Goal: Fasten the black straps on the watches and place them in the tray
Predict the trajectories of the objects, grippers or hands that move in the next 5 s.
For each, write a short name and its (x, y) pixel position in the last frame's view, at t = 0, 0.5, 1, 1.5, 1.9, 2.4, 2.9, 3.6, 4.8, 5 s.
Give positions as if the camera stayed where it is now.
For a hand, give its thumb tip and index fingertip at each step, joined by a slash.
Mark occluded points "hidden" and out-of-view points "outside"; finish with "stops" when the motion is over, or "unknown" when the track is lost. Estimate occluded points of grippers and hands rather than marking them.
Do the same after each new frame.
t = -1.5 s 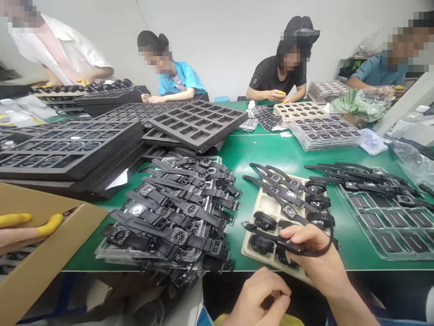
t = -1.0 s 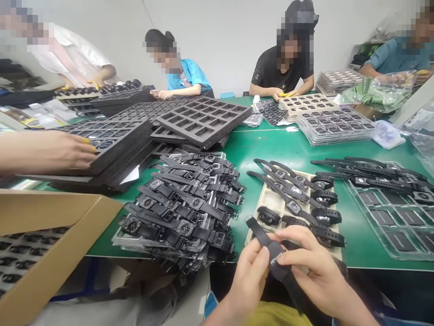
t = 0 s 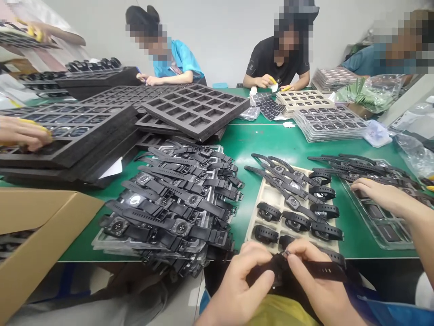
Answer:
black smartwatch with strap: (279, 269) (274, 265) (274, 264) (277, 263) (275, 262) (274, 269) (287, 295) (284, 289) (281, 251) (268, 254)
left hand: (273, 273)/(277, 275) (277, 266)/(276, 259) (264, 255)/(269, 240) (270, 264)/(276, 245) (279, 269)/(281, 249) (278, 274)/(287, 265) (282, 271)/(299, 285) (276, 266)/(294, 277) (273, 260)/(283, 251) (270, 254)/(278, 251)
right hand: (287, 255)/(288, 266) (281, 254)/(285, 271) (290, 261)/(284, 262) (282, 249)/(277, 265) (280, 245)/(282, 269) (273, 253)/(259, 253) (281, 213)/(281, 224) (276, 206)/(275, 216) (286, 241)/(283, 255) (279, 263)/(273, 247)

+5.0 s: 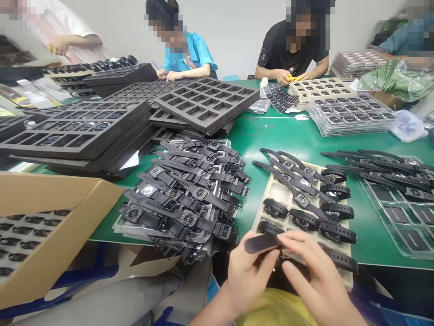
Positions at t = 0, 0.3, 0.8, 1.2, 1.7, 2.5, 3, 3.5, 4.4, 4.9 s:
black smartwatch with strap: (271, 251) (268, 255) (294, 269) (286, 261) (286, 261) (286, 262) (290, 262) (285, 263) (283, 262) (281, 263)
left hand: (273, 251)/(282, 248) (262, 237)/(264, 232) (270, 269)/(275, 238) (279, 261)/(286, 253) (283, 263)/(285, 240) (287, 267)/(288, 251) (283, 264)/(285, 249) (282, 267)/(282, 247) stops
right hand: (283, 260)/(277, 244) (280, 263)/(275, 237) (294, 251)/(290, 252) (294, 253)/(288, 254) (288, 253)/(279, 253) (295, 264)/(283, 246) (309, 248)/(298, 255) (295, 251)/(287, 258) (294, 252)/(284, 256) (291, 256)/(282, 262)

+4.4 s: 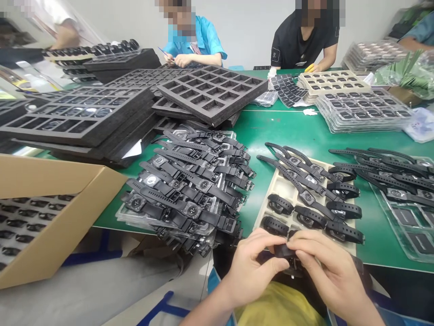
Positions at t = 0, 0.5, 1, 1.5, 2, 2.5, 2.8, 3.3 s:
black smartwatch with strap: (288, 258) (286, 259) (284, 257) (288, 256) (293, 266) (298, 270) (311, 218) (282, 185)
left hand: (290, 263)/(289, 245) (289, 264)/(289, 245) (284, 261)/(288, 245) (288, 262)/(285, 241) (275, 257)/(288, 254) (263, 255)/(278, 257) (261, 256)/(270, 259) (263, 267)/(270, 276)
right hand: (300, 249)/(289, 252) (297, 252)/(287, 258) (295, 254)/(283, 256) (297, 251)/(284, 247) (280, 266)/(275, 248) (288, 264)/(281, 254) (305, 212)/(298, 205) (275, 188)/(269, 185)

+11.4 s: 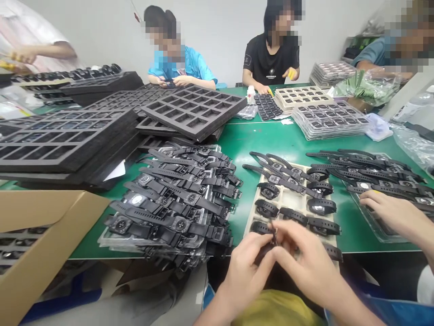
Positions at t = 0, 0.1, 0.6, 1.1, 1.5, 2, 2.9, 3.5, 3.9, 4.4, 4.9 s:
black smartwatch with strap: (273, 246) (279, 246) (284, 241) (266, 248) (273, 256) (275, 252) (281, 260) (276, 258) (277, 257) (275, 256) (274, 259)
left hand: (276, 251)/(280, 243) (274, 252)/(279, 237) (272, 251)/(281, 242) (262, 240)/(259, 234) (261, 257)/(269, 237) (284, 263)/(281, 244) (274, 262)/(272, 246) (279, 267)/(273, 245) (275, 264)/(274, 248) (276, 262)/(279, 248) (276, 266)/(273, 248)
right hand: (271, 239)/(267, 228) (277, 240)/(270, 237) (287, 229)/(289, 248) (276, 253)/(269, 229) (276, 258)/(276, 257) (280, 251)/(277, 256) (302, 245)/(292, 246) (285, 251)/(269, 241) (286, 252)/(276, 255) (286, 250)/(276, 252) (281, 253)/(273, 258)

